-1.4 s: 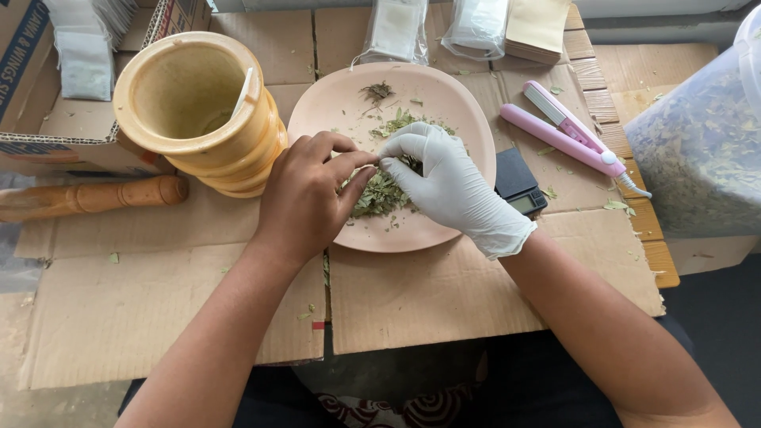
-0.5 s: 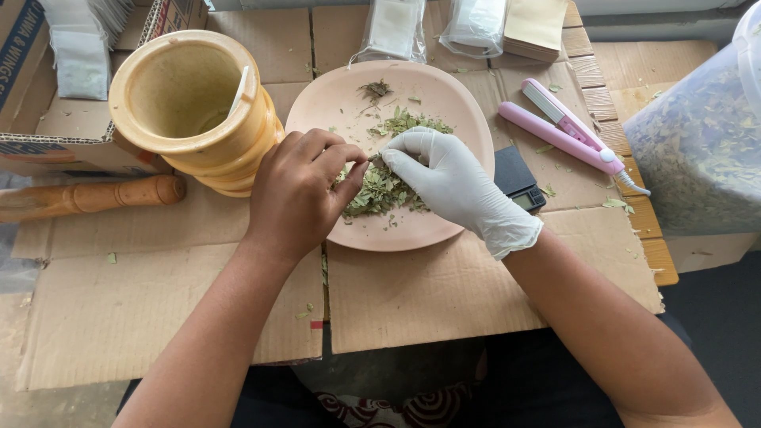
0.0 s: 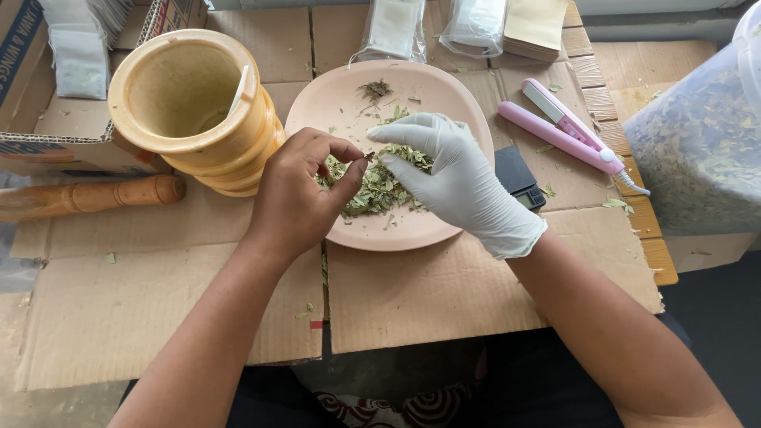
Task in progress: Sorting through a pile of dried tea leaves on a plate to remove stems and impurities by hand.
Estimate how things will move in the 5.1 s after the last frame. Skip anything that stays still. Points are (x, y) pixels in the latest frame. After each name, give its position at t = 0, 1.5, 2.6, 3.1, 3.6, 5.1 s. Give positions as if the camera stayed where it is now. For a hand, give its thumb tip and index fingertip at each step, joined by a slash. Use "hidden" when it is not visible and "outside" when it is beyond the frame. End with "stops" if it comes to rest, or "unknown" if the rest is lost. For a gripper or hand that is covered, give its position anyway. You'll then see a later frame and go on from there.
pile of dried green tea leaves: (383, 182) (382, 176) (386, 175) (383, 179) (388, 176) (391, 168)
left hand: (366, 161)/(359, 159) (346, 193)/(355, 175) (349, 187)/(359, 173) (375, 197)/(371, 170) (349, 171)/(353, 158) (370, 175)/(364, 161)
right hand: (379, 158)/(366, 138) (407, 177)/(390, 154) (417, 171)/(398, 141) (394, 172)/(386, 166) (414, 178)/(405, 136) (377, 194)/(383, 176)

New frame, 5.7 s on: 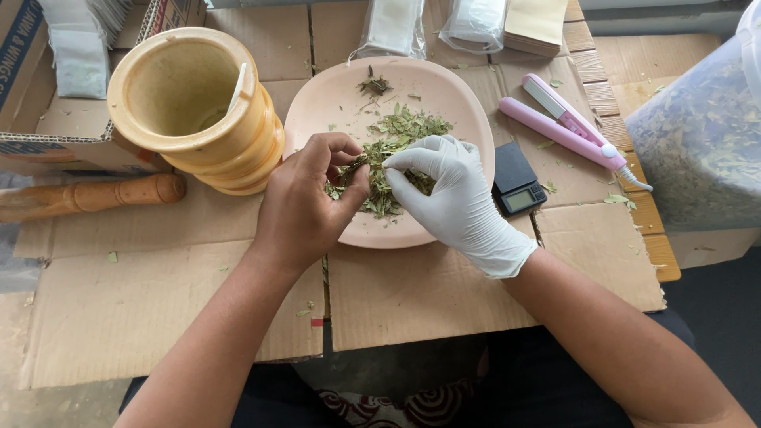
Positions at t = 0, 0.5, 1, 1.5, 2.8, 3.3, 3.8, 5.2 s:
pile of dried green tea leaves: (385, 170) (387, 170) (387, 170) (387, 170) (385, 187) (410, 172) (404, 172) (398, 178)
left hand: (365, 169)/(355, 154) (344, 172)/(347, 142) (329, 175)/(340, 148) (352, 200)/(347, 162) (364, 191)/(373, 159) (395, 161)/(388, 129) (389, 155)/(386, 139) (375, 144)/(382, 141)
right hand: (388, 173)/(385, 169) (402, 163)/(397, 157) (386, 73)/(383, 80) (448, 153)/(428, 123) (396, 188)/(380, 167) (416, 152)/(396, 105) (401, 148)/(398, 112) (401, 162)/(386, 133)

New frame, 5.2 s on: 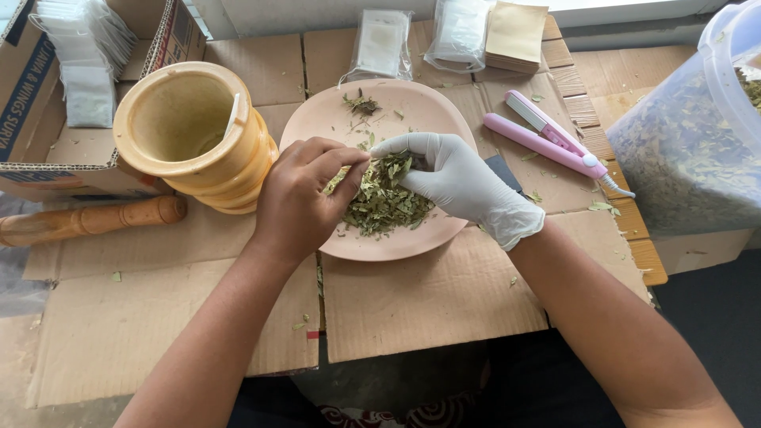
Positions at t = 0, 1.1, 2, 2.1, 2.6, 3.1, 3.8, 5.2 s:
left hand: (362, 162)/(368, 159) (366, 185)/(356, 149) (345, 203)/(358, 180) (345, 204)/(360, 180) (360, 205)/(371, 184) (339, 217)/(340, 190) (334, 198)/(358, 188) (361, 177)/(361, 173)
right hand: (388, 178)/(373, 151) (378, 111)/(368, 118) (407, 191)/(387, 173) (403, 184)/(385, 168) (411, 189)/(387, 164) (414, 178)/(400, 170) (406, 176)/(388, 166) (383, 182)/(376, 164)

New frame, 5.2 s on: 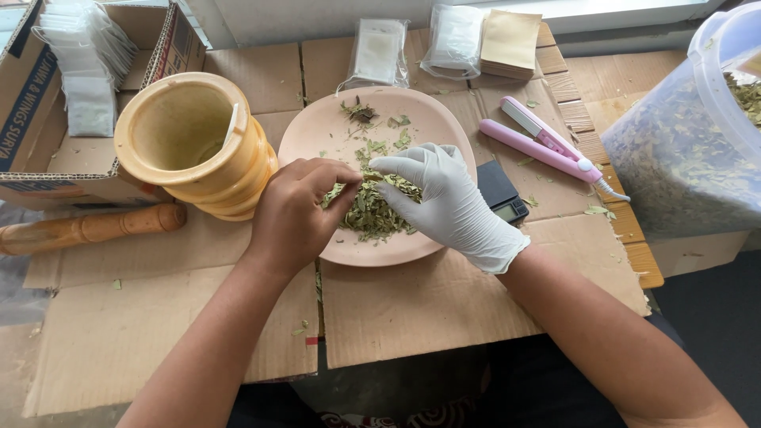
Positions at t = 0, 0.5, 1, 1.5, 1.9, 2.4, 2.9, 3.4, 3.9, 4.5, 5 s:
left hand: (358, 183)/(357, 180) (347, 177)/(350, 169) (322, 213)/(323, 194) (333, 216)/(337, 211) (338, 208)/(337, 204) (355, 208)/(361, 188) (338, 187)/(342, 167) (339, 228)/(348, 179) (360, 209)/(356, 176) (334, 210)/(352, 184) (379, 211)/(370, 188)
right hand: (380, 188)/(373, 170) (387, 171)/(380, 168) (372, 111)/(362, 95) (418, 197)/(411, 186) (404, 194)/(402, 189) (389, 198)/(371, 180) (403, 166)/(391, 147) (420, 214)/(398, 157) (381, 216)/(370, 165) (386, 197)/(374, 175) (388, 209)/(370, 179)

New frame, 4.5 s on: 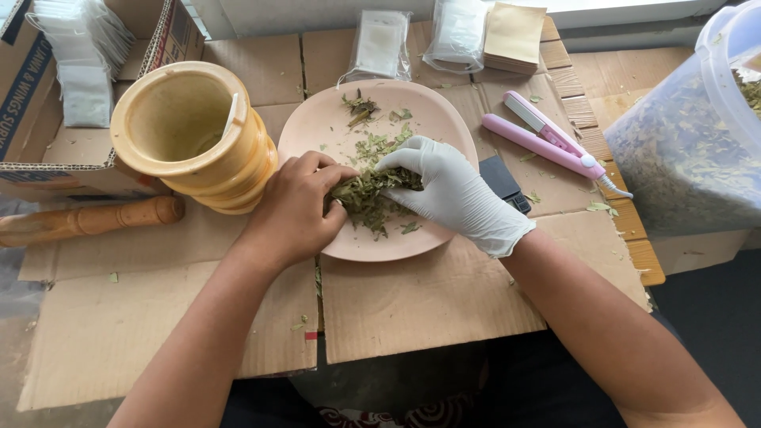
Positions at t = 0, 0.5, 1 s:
left hand: (333, 205)/(352, 178) (379, 206)/(370, 182) (382, 204)/(380, 190)

